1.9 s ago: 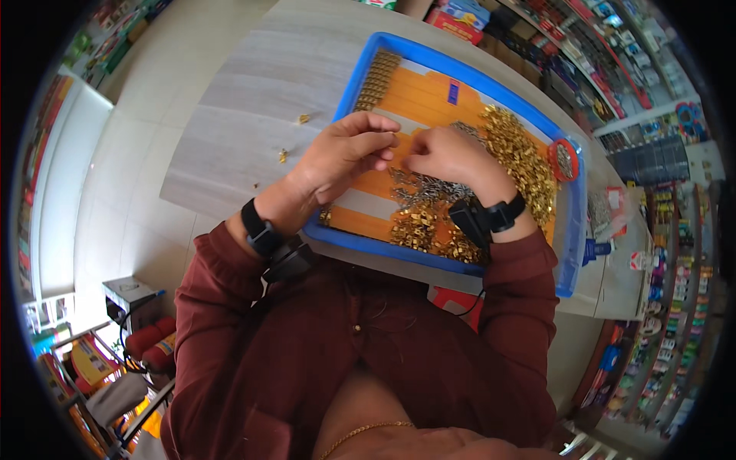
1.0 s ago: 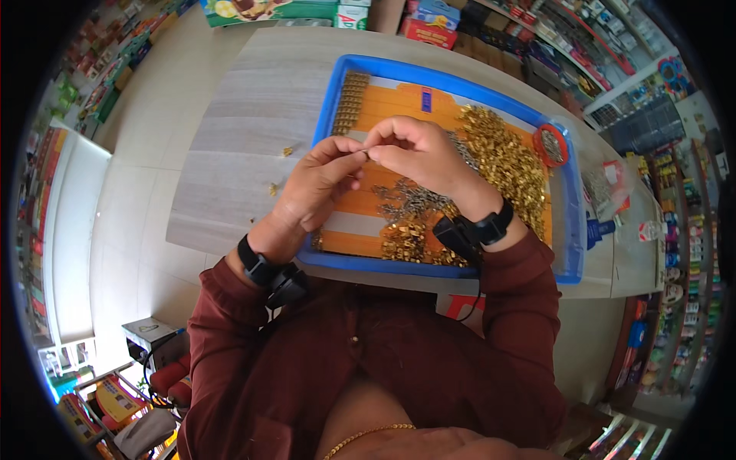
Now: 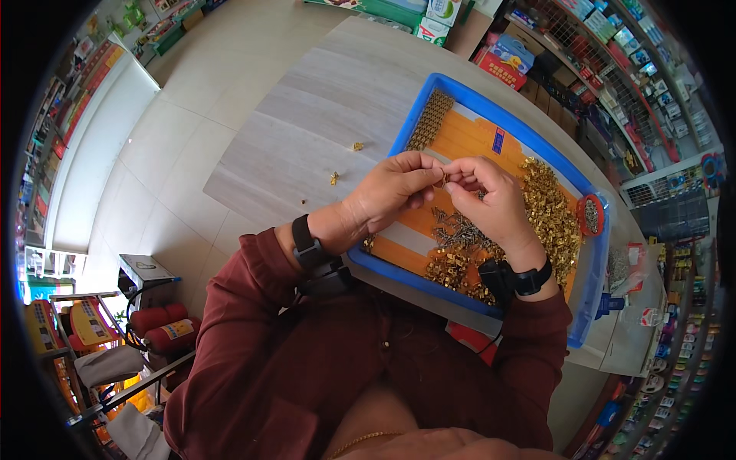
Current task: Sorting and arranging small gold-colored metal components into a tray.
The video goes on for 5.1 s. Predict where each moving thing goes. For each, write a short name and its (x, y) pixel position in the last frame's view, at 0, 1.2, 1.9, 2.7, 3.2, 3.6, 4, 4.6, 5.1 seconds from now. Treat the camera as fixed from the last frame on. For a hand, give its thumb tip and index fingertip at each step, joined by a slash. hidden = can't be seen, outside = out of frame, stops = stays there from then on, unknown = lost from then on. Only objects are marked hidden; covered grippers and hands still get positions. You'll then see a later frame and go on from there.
handful of small gold metal components: (446, 267) (446, 267) (446, 267) (451, 265) (467, 283) (472, 277) (478, 275) (475, 274) (472, 273)
small gold metal component: (445, 177) (452, 112) hidden hidden hidden hidden hidden hidden hidden
left hand: (439, 171)/(444, 170) (436, 177)/(448, 170) (419, 135)/(446, 154) (452, 277)/(459, 246) (467, 296)/(475, 275) (465, 286)/(467, 274) (465, 284)/(470, 272) (462, 283)/(464, 274) (459, 291)/(459, 278)
right hand: (455, 183)/(453, 168) (457, 114)/(462, 112) (425, 192)/(432, 187) (498, 189)/(496, 178) (491, 188)/(487, 179) (483, 190)/(480, 182) stops

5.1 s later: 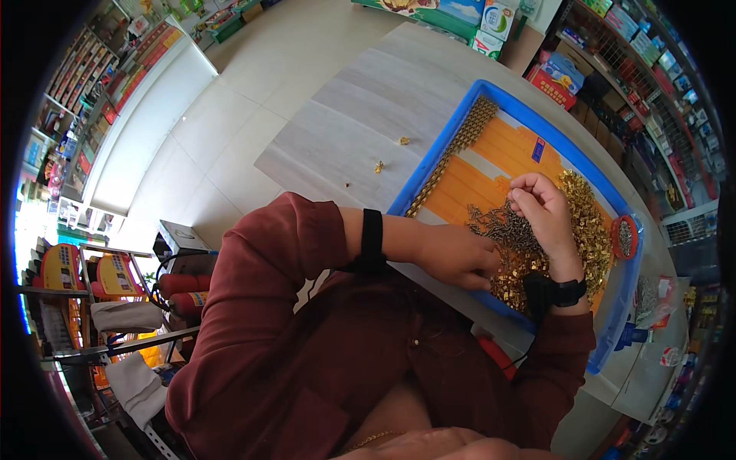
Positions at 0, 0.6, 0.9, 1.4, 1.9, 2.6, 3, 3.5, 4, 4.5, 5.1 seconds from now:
handful of small gold metal components: (499, 274) (488, 268) (472, 251) (434, 159) (451, 156) (456, 155) stops
small gold metal component: hidden hidden hidden (450, 167) (474, 159) (484, 165) (481, 162) (481, 167) (496, 123) (494, 125) hidden
small silver screw: (511, 191) (511, 191) (512, 190) (512, 168) (478, 162) (486, 168) (485, 164) (481, 172) hidden hidden hidden
left hand: (483, 289)/(486, 277) (474, 284)/(472, 273) (481, 266)/(476, 261) (449, 142)/(461, 150) (469, 154)/(474, 148) (481, 168)/(483, 159) (477, 161)/(477, 158) (479, 162)/(480, 161) (473, 168)/(481, 160) (473, 176)/(481, 168) (480, 164)/(486, 161)
right hand: (520, 192)/(517, 188) (521, 193)/(517, 189) (520, 192)/(517, 188) (520, 173)/(516, 165) (483, 169)/(483, 161) (495, 166)/(488, 164) (495, 170)/(490, 160) (489, 173)/(490, 162) (502, 130)/(504, 124) (497, 125)/(503, 124) (485, 209)/(494, 204)

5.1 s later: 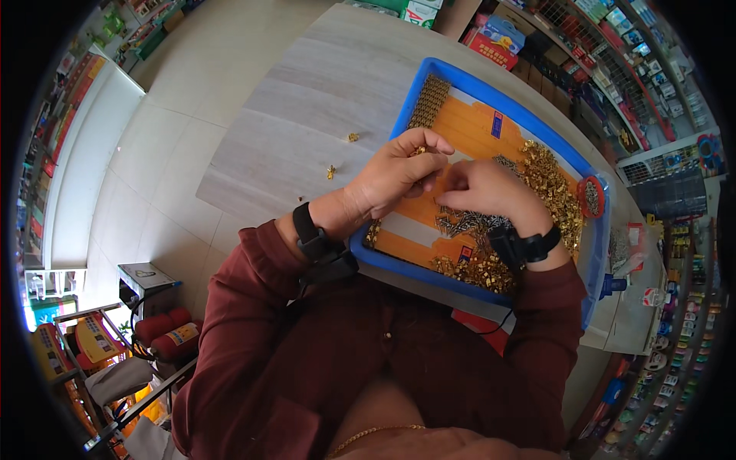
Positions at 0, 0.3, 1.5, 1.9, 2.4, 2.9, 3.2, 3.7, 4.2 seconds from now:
small gold metal component: hidden (445, 154) (444, 151) (445, 152) (454, 145) (444, 106) (443, 106) hidden hidden
right hand: (451, 198)/(458, 189) (453, 202)/(452, 196) (467, 148)/(461, 142) (456, 157)/(457, 149) (462, 148)/(462, 134) (451, 112)/(453, 105) (448, 109)/(454, 108) (467, 178)/(473, 171) (463, 201)/(466, 194)

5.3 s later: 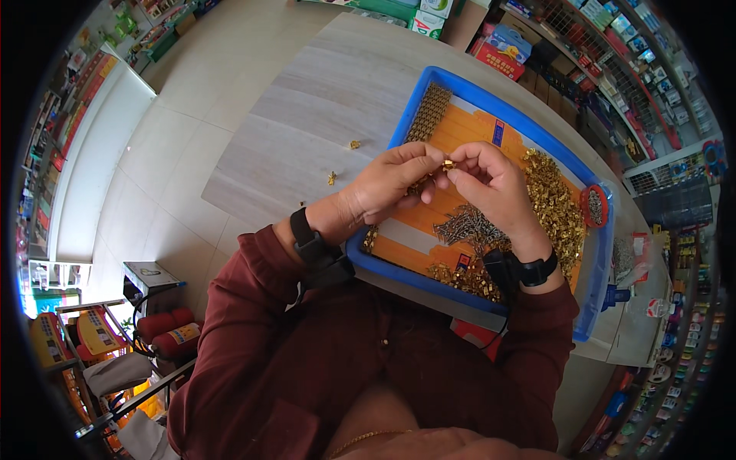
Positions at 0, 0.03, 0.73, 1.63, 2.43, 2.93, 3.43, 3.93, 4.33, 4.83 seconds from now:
handful of small gold metal components: (419, 184) (419, 185) (419, 189) (421, 168) (419, 163) (418, 161) hidden hidden hidden hidden
small gold metal component: (447, 164) (449, 164) (450, 172) (439, 171) (448, 167) (444, 163) (460, 137) (445, 123) (443, 123) hidden
small silver screw: hidden hidden (451, 174) hidden (450, 170) (447, 163) (457, 144) hidden hidden hidden
left hand: (443, 158)/(447, 165) (443, 157)/(447, 166) (444, 162)/(442, 170) (434, 164)/(441, 157) (444, 170)/(450, 156) (443, 163)/(446, 161) (436, 164)/(441, 151) (443, 172)/(452, 167) (449, 170)/(452, 178) (443, 166)/(452, 161)
right hand: (457, 174)/(456, 160) (457, 173)/(456, 160) (454, 182)/(454, 168) (450, 182)/(448, 162) (461, 169)/(453, 166) (455, 170)/(458, 161) (466, 143)/(465, 132) (450, 123)/(454, 119) (450, 122)/(455, 123) (462, 214)/(471, 204)

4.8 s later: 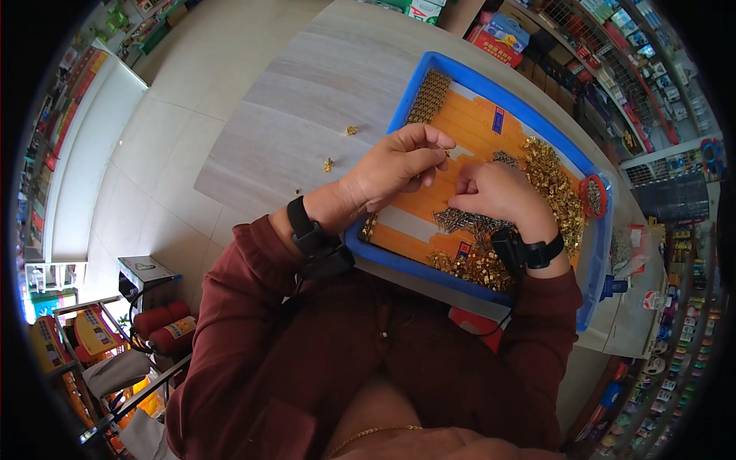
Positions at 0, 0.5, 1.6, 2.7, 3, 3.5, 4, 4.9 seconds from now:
handful of small gold metal components: hidden hidden hidden (409, 158) (410, 159) (411, 160) (411, 159) (427, 150)
small gold metal component: (447, 153) (446, 155) (446, 154) (439, 120) (445, 126) (447, 127) (450, 125) (442, 115)
small silver screw: hidden hidden (450, 155) (434, 123) (438, 128) (443, 130) (445, 130) hidden
left hand: (444, 152)/(453, 147) (443, 157)/(450, 151) (443, 148)/(448, 147) (421, 134)/(432, 128) (423, 135)/(434, 128) (424, 135)/(436, 130) (425, 136)/(436, 131) (438, 154)/(448, 150)
right hand: (462, 201)/(471, 191) (467, 203)/(469, 198) (461, 159)/(460, 148) (450, 121)/(451, 117) (458, 125)/(459, 125) (458, 127)/(456, 122) (463, 128)/(466, 121) (451, 117)/(454, 115)

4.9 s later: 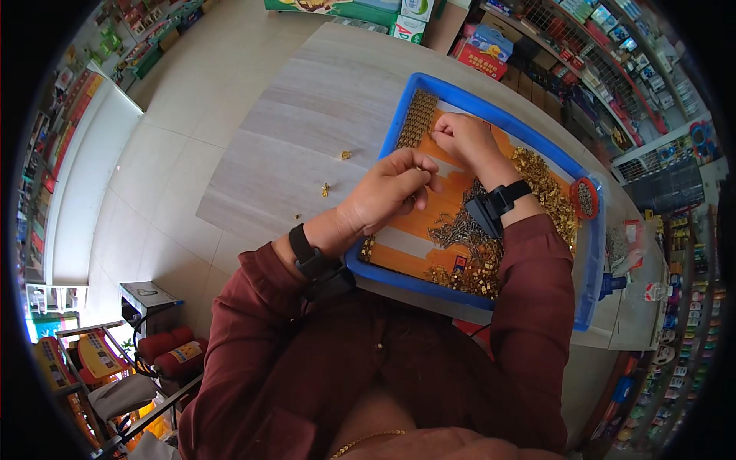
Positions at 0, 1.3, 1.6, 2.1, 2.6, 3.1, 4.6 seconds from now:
handful of small gold metal components: (419, 171) (426, 175) (420, 184) (411, 198) (410, 193) hidden hidden
small gold metal component: hidden hidden hidden hidden (434, 172) (442, 175) (442, 189)
right hand: (440, 136)/(443, 133) (445, 129)/(442, 122) (452, 137)/(453, 128) (453, 215)/(455, 209) (459, 177)/(456, 171) (447, 182)/(448, 167) (448, 197)/(458, 193)

